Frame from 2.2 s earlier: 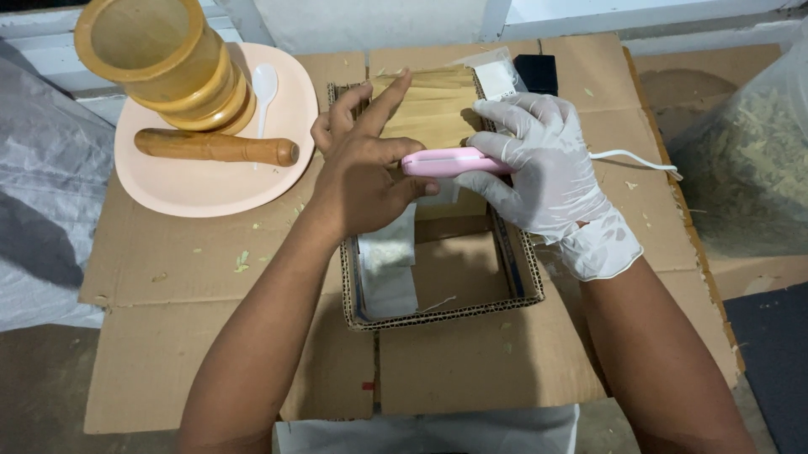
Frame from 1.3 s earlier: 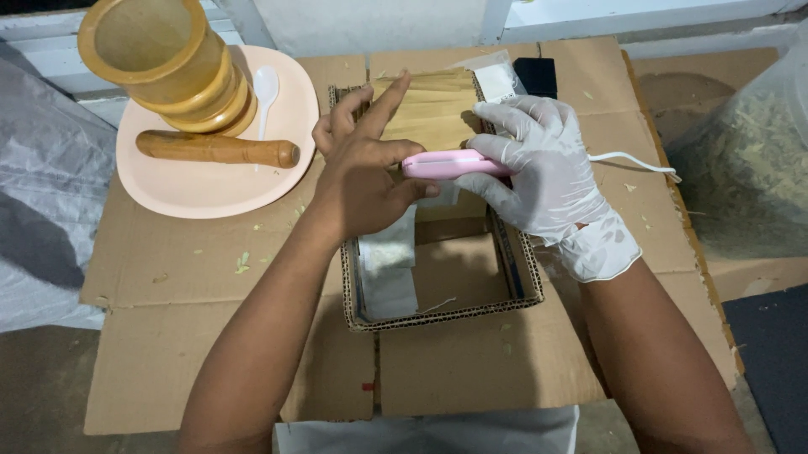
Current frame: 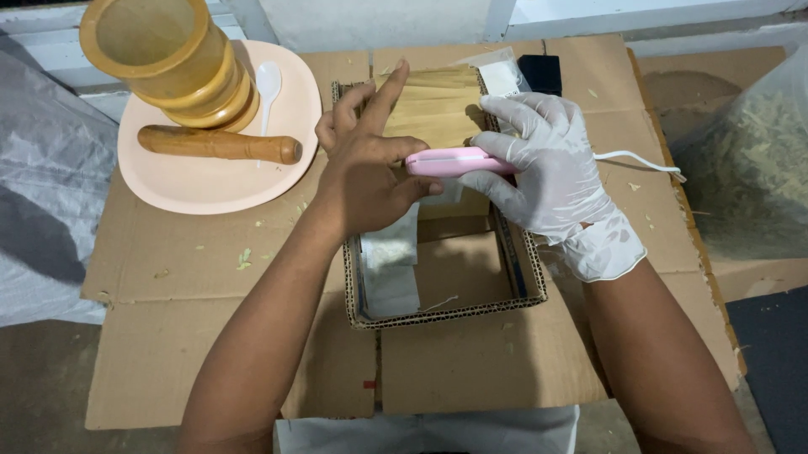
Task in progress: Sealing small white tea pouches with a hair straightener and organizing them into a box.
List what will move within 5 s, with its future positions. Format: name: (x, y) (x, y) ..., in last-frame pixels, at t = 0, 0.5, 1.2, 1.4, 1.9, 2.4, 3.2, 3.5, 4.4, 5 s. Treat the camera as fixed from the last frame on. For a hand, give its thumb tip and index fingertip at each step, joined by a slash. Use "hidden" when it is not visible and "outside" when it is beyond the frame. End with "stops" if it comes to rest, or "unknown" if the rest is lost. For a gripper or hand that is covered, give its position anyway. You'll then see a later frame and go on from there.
pink hair straightener: (475, 160) (474, 162) (475, 157) (480, 154) (480, 153) (479, 153) (490, 149) (560, 116) (665, 131) (655, 134)
left hand: (447, 188)/(438, 169) (446, 188)/(438, 168) (447, 185)/(439, 158) (445, 183)/(442, 155) (446, 182)/(431, 151) (441, 185)/(429, 153) (454, 195)/(433, 118) (452, 179)/(443, 91) (596, 166)/(612, 155) (554, 179)/(568, 141)
right hand: (466, 181)/(473, 145) (466, 183)/(471, 143) (466, 184)/(476, 150) (467, 181)/(478, 149) (462, 181)/(473, 143) (465, 182)/(474, 145) (469, 186)/(488, 132) (519, 167)/(547, 97) (597, 171)/(629, 165) (610, 155)/(616, 150)

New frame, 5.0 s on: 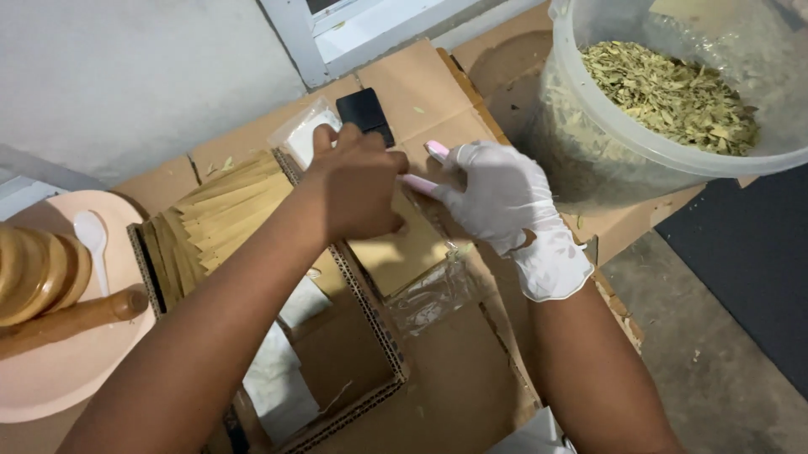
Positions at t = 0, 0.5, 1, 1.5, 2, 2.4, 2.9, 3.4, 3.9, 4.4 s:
pink hair straightener: (437, 179) (440, 234) stops
brown paper envelope: (396, 247) (389, 239) (374, 215) (254, 275) (245, 321) (238, 303) (241, 301) (224, 287) (213, 303) (219, 302)
left hand: (400, 225)/(400, 179) (376, 172)/(379, 150) (355, 157)/(365, 129) (239, 324)/(167, 217) (294, 380)/(214, 285) (263, 337)/(227, 267) (272, 337)/(253, 272) (262, 314)/(231, 267) (237, 316)/(170, 254) (269, 326)/(175, 259)
right hand: (430, 191)/(442, 176) (407, 239)/(414, 201) (381, 218)/(412, 216) (318, 246)/(310, 198) (252, 273)/(231, 217) (283, 285)/(242, 236) (272, 292)/(238, 244) (261, 322)/(259, 285) (230, 318)/(250, 303) (221, 366)/(214, 322)

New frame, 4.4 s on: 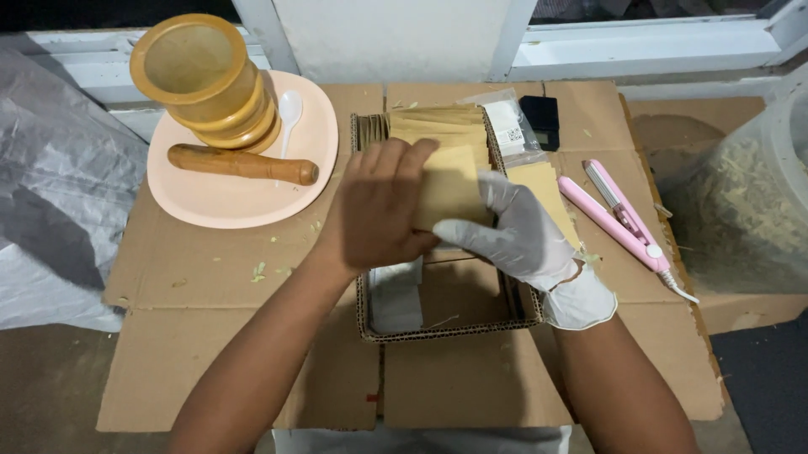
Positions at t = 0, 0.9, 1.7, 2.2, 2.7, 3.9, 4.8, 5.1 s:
white tea pouch: hidden hidden hidden hidden hidden (470, 177) (486, 162) (488, 163)
brown paper envelope: (438, 189) (444, 190) (443, 202) (436, 210) stops
left hand: (434, 233)/(433, 140) (458, 219)/(432, 141) (460, 252)/(425, 160) (457, 256)/(428, 168) (462, 251)/(423, 165) (454, 255)/(428, 171) (454, 255)/(426, 171) (456, 250)/(420, 165)
right hand: (423, 235)/(423, 203) (439, 211)/(441, 186) (438, 214)/(438, 182) (428, 231)/(430, 223) (488, 171)/(483, 162) (488, 177)/(490, 154) (509, 155)/(516, 146) (509, 156)/(518, 146)

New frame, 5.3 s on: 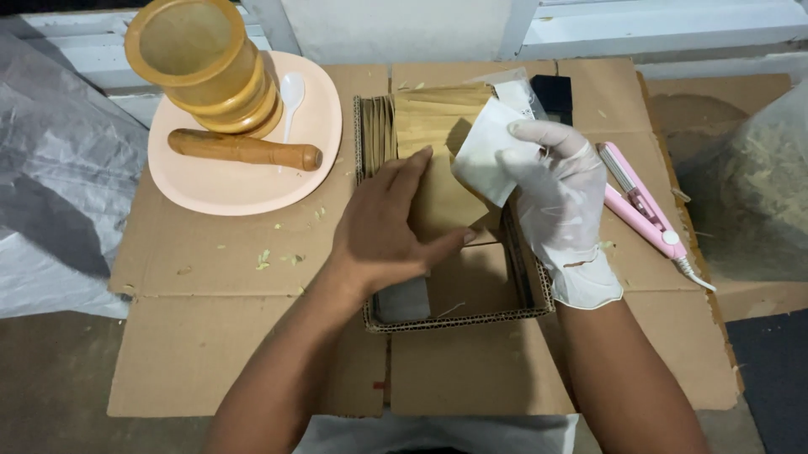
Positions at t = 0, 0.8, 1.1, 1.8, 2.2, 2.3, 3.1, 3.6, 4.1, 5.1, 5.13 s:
white tea pouch: (494, 151) (485, 146) (490, 145) (485, 139) (475, 139) (478, 138) (490, 104) (470, 71) (476, 95) (480, 117) (480, 120)
brown paper envelope: (446, 197) (446, 204) (446, 205) (446, 203) (440, 202) (438, 199) (445, 158) (433, 130) (438, 132) (443, 143) (444, 144)
left hand: (468, 236)/(428, 151) (468, 240)/(433, 153) (473, 244)/(437, 155) (477, 244)/(436, 155) (471, 241)/(432, 155) (471, 236)/(429, 151) (463, 206)/(422, 113) (456, 169)/(408, 80) (455, 176)/(411, 86) (465, 179)/(426, 106) (467, 179)/(427, 106)
right hand: (511, 150)/(523, 133) (475, 178)/(483, 159) (469, 172)/(483, 156) (465, 186)/(481, 159) (460, 182)/(471, 154) (459, 189)/(470, 158) (467, 159)/(482, 136) (449, 126)/(460, 96) (454, 138)/(498, 58) (458, 153)/(492, 69) (455, 154)/(488, 72)

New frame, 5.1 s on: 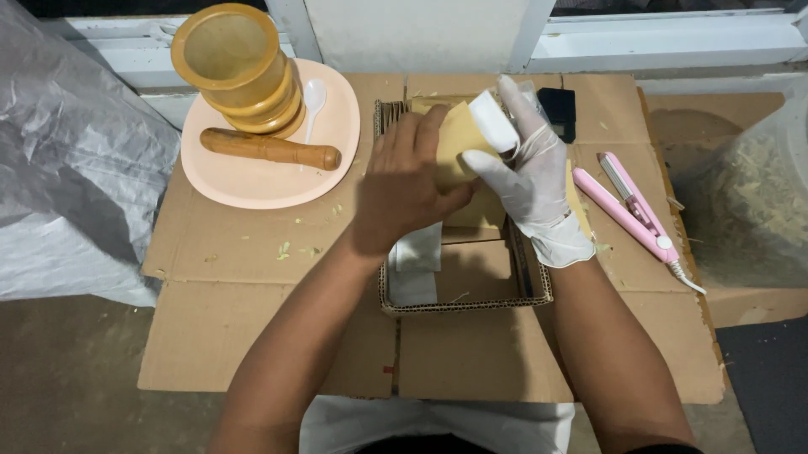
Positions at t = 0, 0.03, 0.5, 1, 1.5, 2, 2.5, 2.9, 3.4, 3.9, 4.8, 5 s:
white tea pouch: (491, 124) (491, 127) (493, 146) hidden hidden hidden hidden hidden hidden hidden hidden hidden
brown paper envelope: (457, 146) (457, 147) (457, 148) (456, 151) (460, 141) (472, 138) (470, 131) (463, 136) (450, 142) (449, 141) (452, 144) (454, 151)
left hand: (475, 180)/(443, 112) (477, 179)/(443, 113) (462, 176)/(444, 119) (461, 176)/(443, 122) (484, 166)/(432, 115) (470, 173)/(430, 115) (442, 173)/(422, 99) (479, 167)/(434, 93) (484, 175)/(432, 99) (478, 169)/(427, 97) (468, 169)/(438, 102) (474, 181)/(446, 112)
right hand: (471, 155)/(502, 81) (468, 156)/(499, 85) (457, 162)/(503, 76) (454, 168)/(487, 88) (466, 151)/(508, 86) (478, 144)/(523, 82) (485, 138)/(534, 77) (478, 149)/(521, 78) (469, 152)/(507, 85) (465, 162)/(500, 92) (496, 131)/(513, 94) (486, 136)/(517, 93)

